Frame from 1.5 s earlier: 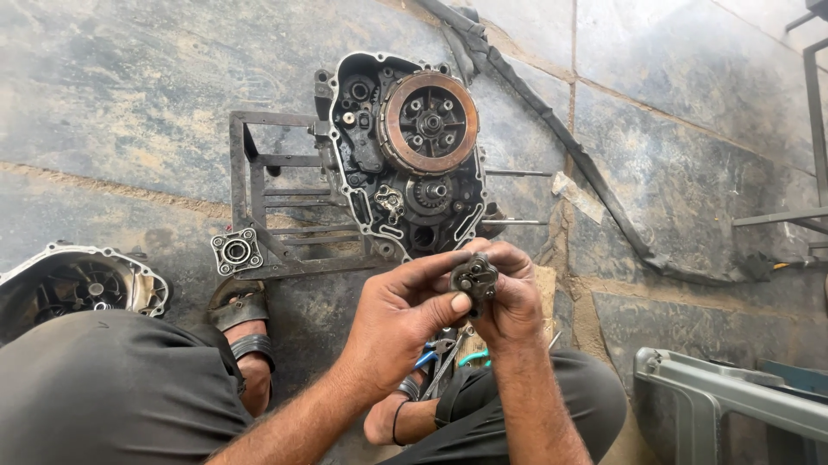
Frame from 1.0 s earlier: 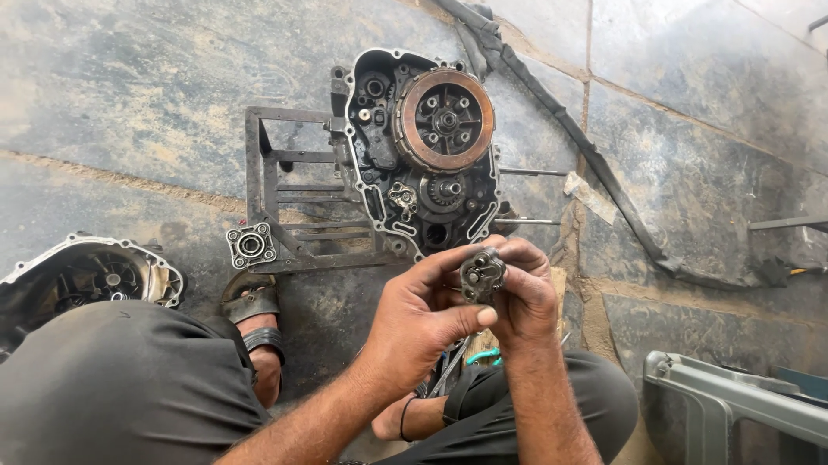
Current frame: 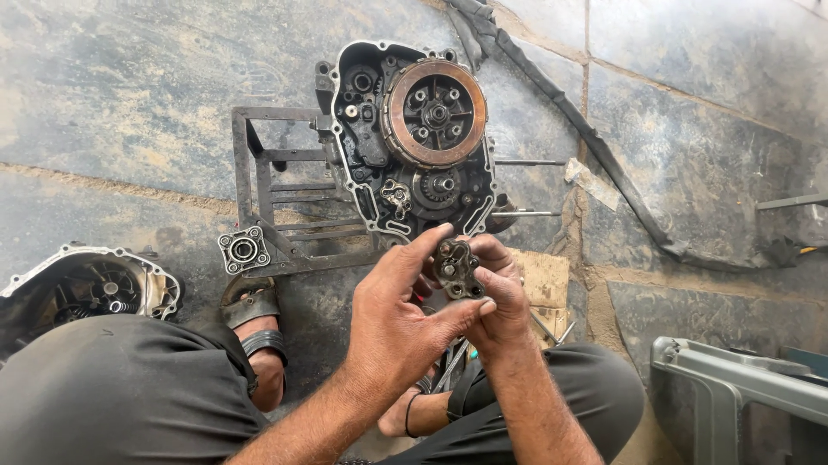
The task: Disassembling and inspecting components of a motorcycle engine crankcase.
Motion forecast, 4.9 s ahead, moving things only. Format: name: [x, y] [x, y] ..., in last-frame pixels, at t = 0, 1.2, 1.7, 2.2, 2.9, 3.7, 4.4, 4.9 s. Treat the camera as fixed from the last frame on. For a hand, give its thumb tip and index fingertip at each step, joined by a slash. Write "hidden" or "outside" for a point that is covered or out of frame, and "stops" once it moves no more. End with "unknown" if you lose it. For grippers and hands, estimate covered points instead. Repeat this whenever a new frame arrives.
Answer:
small metal oil pump with gear: [455, 267] [451, 268] [450, 258] [458, 275] [455, 274] [440, 268] stops
left hand: [484, 312]/[447, 224] [476, 312]/[458, 244] [472, 306]/[446, 229] [478, 316]/[452, 243] [477, 319]/[450, 255] [463, 302]/[430, 239] [423, 269]/[417, 253] [420, 268]/[415, 255]
right hand: [479, 270]/[468, 248] [500, 279]/[507, 247] [497, 282]/[498, 231] [488, 270]/[484, 253] [489, 277]/[488, 261] [466, 278]/[453, 248] [456, 283]/[447, 248] [449, 288]/[444, 248]

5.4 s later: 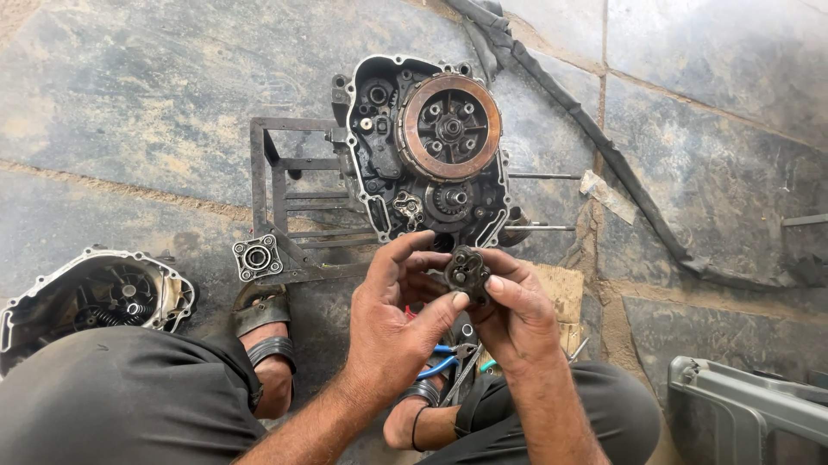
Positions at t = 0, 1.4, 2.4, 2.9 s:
small metal oil pump with gear: [467, 274] [452, 282] [535, 241] [538, 253]
left hand: [457, 295]/[436, 242] [435, 273]/[404, 237] [489, 349]/[477, 319] [451, 402]/[461, 360]
right hand: [489, 284]/[472, 256] [470, 286]/[461, 261] [558, 255]/[543, 230] [566, 265]/[546, 236]

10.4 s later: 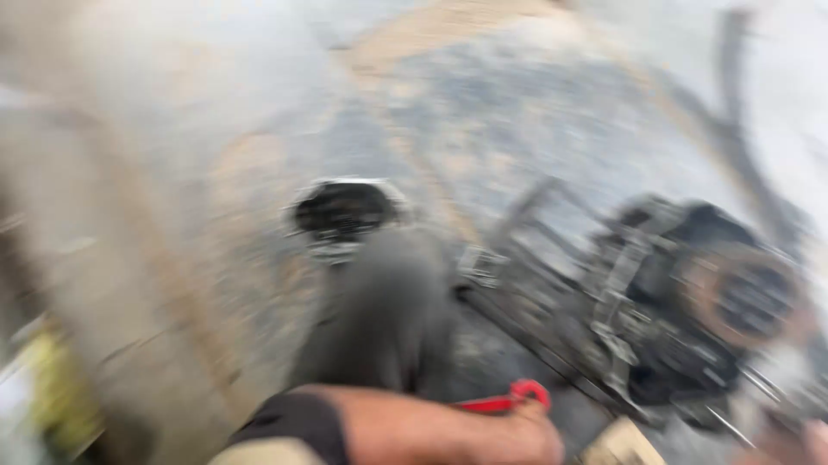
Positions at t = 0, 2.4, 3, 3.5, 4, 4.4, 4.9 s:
small metal oil pump with gear: hidden [680, 332] [666, 331] [656, 319] [659, 324] [658, 303] [641, 293]
right hand: [803, 421]/[821, 394] [682, 352]/[702, 336] [672, 356]/[684, 330] [658, 342]/[670, 319] [663, 352]/[671, 322] [678, 350]/[695, 328] [741, 388]/[771, 380]

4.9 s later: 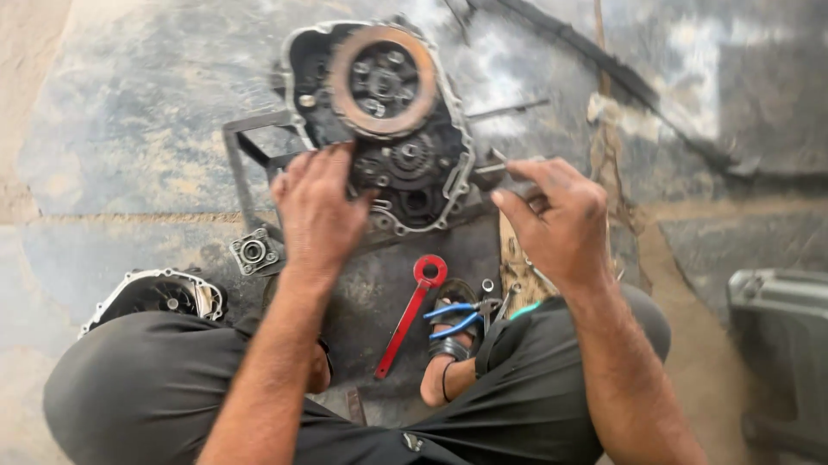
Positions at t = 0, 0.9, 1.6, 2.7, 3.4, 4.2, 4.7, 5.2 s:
small metal oil pump with gear: [371, 172] [403, 165] [403, 163] [406, 150] [392, 151] [387, 141] stops
left hand: [374, 196]/[347, 141] [395, 185]/[384, 159] [396, 182]/[378, 153] [392, 177]/[377, 129] [392, 178]/[378, 136] [365, 146]/[368, 135] [348, 131]/[353, 111] [339, 130]/[344, 109]
right hand: [499, 190]/[510, 161] [528, 174]/[546, 143] [512, 162]/[529, 126] [500, 175]/[512, 137] [486, 174]/[498, 136] [523, 196]/[537, 157] [502, 182]/[517, 143] [510, 187]/[525, 152]

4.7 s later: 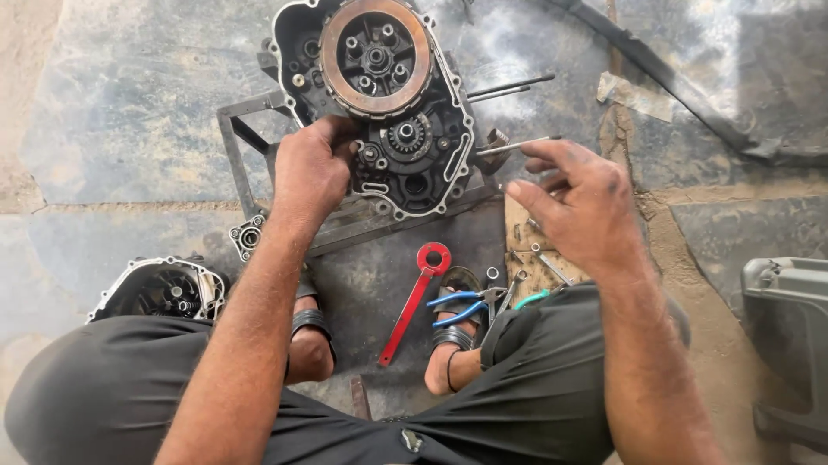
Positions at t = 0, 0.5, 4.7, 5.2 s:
left hand: [350, 146]/[355, 126] [342, 146]/[346, 124] [433, 307]/[421, 271] [234, 305]/[209, 289]

